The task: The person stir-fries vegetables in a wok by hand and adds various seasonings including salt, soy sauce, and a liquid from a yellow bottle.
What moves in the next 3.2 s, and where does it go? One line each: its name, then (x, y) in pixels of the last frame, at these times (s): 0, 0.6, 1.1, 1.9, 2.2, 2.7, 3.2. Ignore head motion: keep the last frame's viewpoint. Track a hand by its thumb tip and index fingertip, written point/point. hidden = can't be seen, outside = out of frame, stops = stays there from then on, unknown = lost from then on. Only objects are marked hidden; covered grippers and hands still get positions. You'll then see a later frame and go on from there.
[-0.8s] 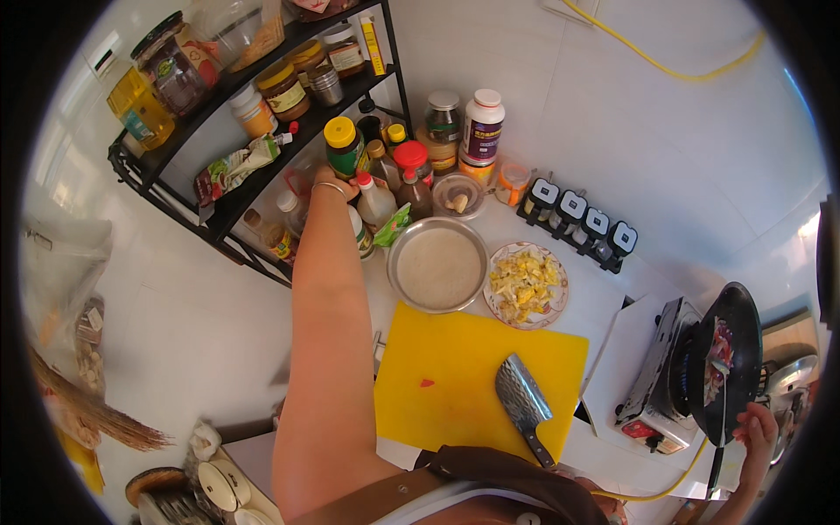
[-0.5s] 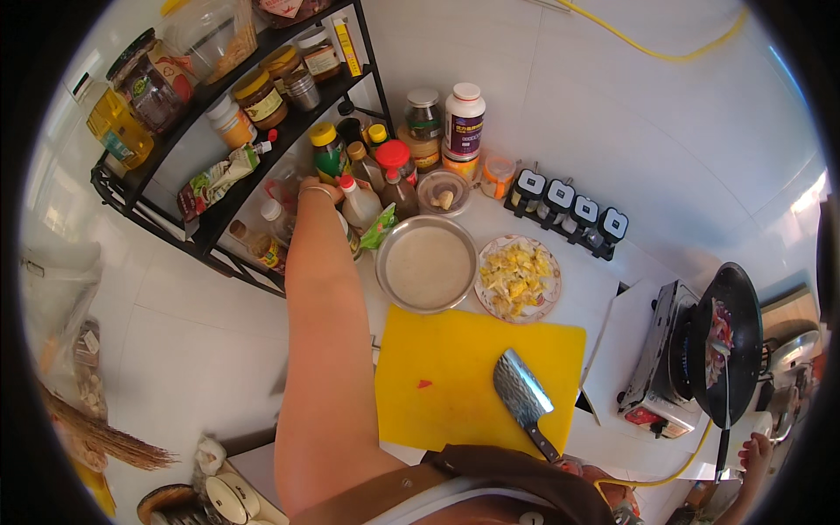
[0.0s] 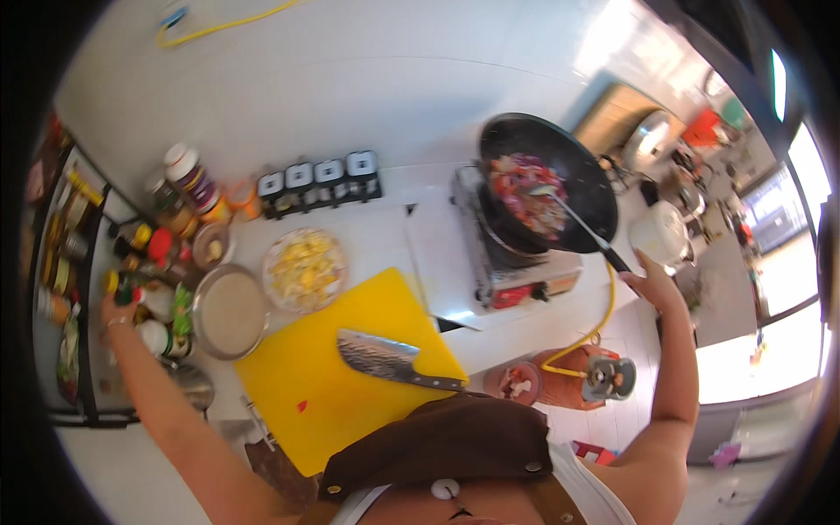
metal spatula with black handle: (581, 226) (593, 194) (626, 209) (641, 203) (641, 218) (625, 203) (610, 167)
left hand: (115, 281)/(120, 279) (324, 317)/(321, 308) (357, 362)/(353, 356) (342, 400)/(338, 397) (349, 383)/(345, 381) (330, 363)/(333, 367) (289, 298)/(290, 299)
right hand: (624, 280)/(638, 251) (628, 227)/(615, 199) (665, 226)/(652, 208) (682, 208)/(667, 192) (679, 228)/(667, 208) (674, 220)/(658, 198) (644, 196)/(634, 176)

